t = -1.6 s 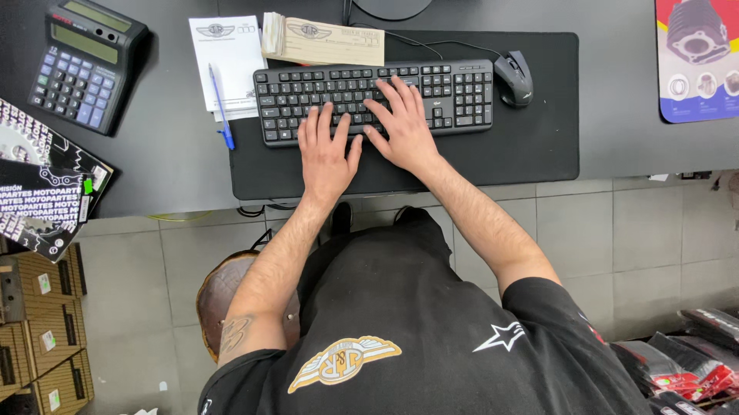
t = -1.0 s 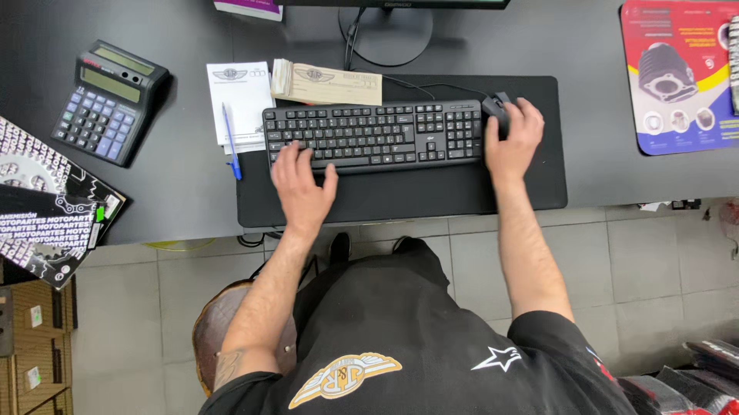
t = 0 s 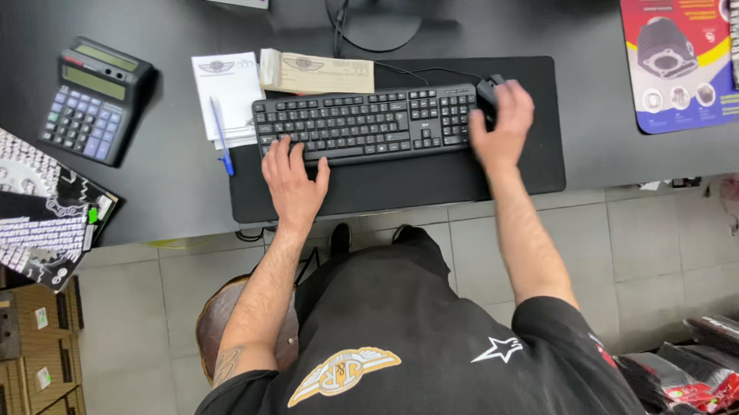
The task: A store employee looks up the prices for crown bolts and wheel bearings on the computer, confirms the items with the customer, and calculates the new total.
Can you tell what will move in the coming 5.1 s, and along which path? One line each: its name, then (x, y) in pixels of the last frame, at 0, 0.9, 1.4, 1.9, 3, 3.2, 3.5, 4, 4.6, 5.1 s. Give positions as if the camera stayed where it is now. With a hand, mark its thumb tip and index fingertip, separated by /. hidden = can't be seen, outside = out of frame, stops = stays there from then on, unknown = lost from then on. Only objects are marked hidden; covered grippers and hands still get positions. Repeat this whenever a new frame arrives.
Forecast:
left hand: (323, 160)/(303, 147) (322, 159)/(302, 147) (320, 157)/(297, 143) (323, 153)/(296, 138) (326, 156)/(290, 138) (326, 157)/(289, 140) (326, 157)/(297, 144) stops
right hand: (470, 114)/(489, 92) (487, 107)/(494, 88) (487, 106)/(510, 80) (358, 164)/(359, 146) (354, 159)/(375, 115) (408, 130)/(429, 100) (482, 103)/(495, 89) (493, 109)/(495, 92) stops

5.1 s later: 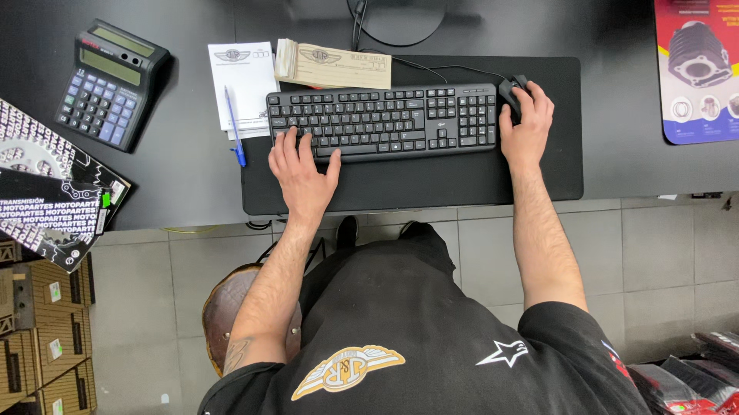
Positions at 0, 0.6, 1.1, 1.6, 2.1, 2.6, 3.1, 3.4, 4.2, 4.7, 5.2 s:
left hand: (336, 151)/(310, 135) (337, 151)/(310, 135) (338, 150)/(310, 136) (342, 152)/(317, 133) (354, 147)/(331, 125) (355, 144)/(328, 120) (348, 148)/(323, 125) (336, 148)/(314, 131) stops
right hand: (506, 106)/(514, 89) (503, 106)/(514, 88) (397, 135)/(416, 106) (370, 155)/(386, 119) (368, 153)/(382, 120) (364, 155)/(377, 120) (366, 157)/(370, 135) (365, 155)/(367, 137) (345, 161)/(351, 129) (345, 162)/(348, 128) (364, 151)/(396, 109)

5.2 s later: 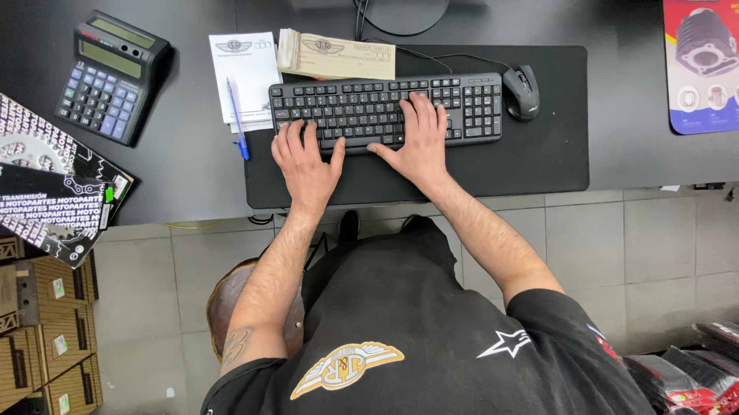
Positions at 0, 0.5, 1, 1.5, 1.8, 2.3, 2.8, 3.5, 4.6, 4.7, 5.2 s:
left hand: (341, 139)/(315, 124) (341, 139)/(315, 124) (341, 138)/(315, 125) (341, 138)/(313, 122) (340, 136)/(313, 121) (347, 144)/(306, 115) (343, 143)/(311, 122) (340, 142)/(313, 126) (449, 145)/(454, 139) (452, 149)/(455, 138) (454, 166)/(453, 134)
right hand: (368, 143)/(400, 100) (379, 135)/(408, 96) (368, 149)/(381, 122) (358, 150)/(370, 131) (342, 159)/(352, 120) (368, 166)/(384, 111) (428, 128)/(439, 109) (514, 100)/(525, 78) stops

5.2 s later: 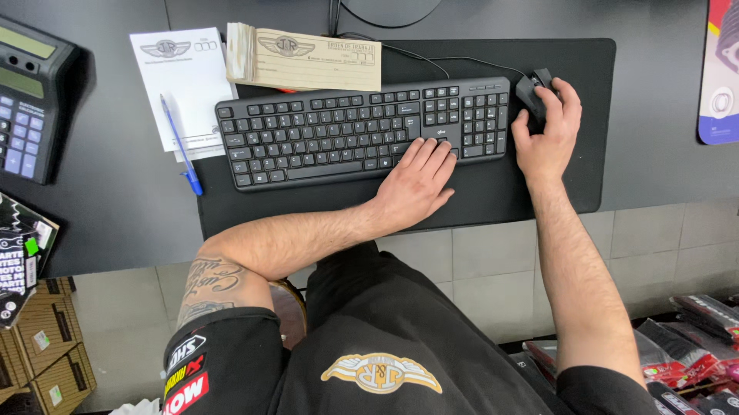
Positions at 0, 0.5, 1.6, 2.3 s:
left hand: (452, 191)/(452, 157) (458, 195)/(455, 153) (461, 210)/(459, 154) (464, 212)/(462, 155)

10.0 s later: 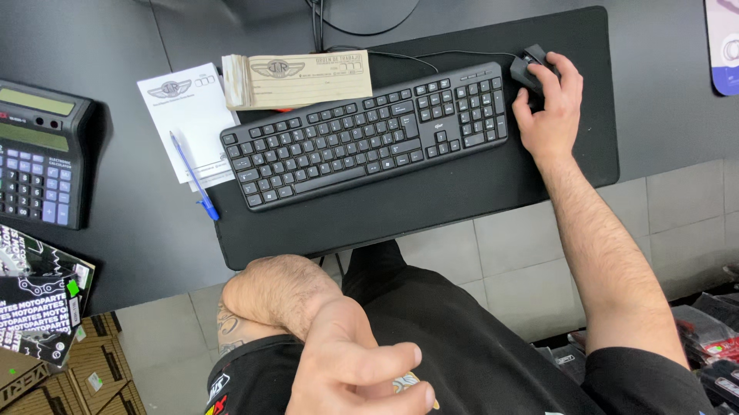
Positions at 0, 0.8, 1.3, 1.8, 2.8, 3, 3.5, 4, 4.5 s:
left hand: (408, 396)/(411, 396) (407, 401)/(421, 401) (404, 407)/(420, 401) (398, 412)/(427, 405) (425, 394)/(421, 395) (412, 403)/(417, 403) (408, 398)/(410, 413) (417, 385)/(428, 409) (409, 381)/(404, 388)

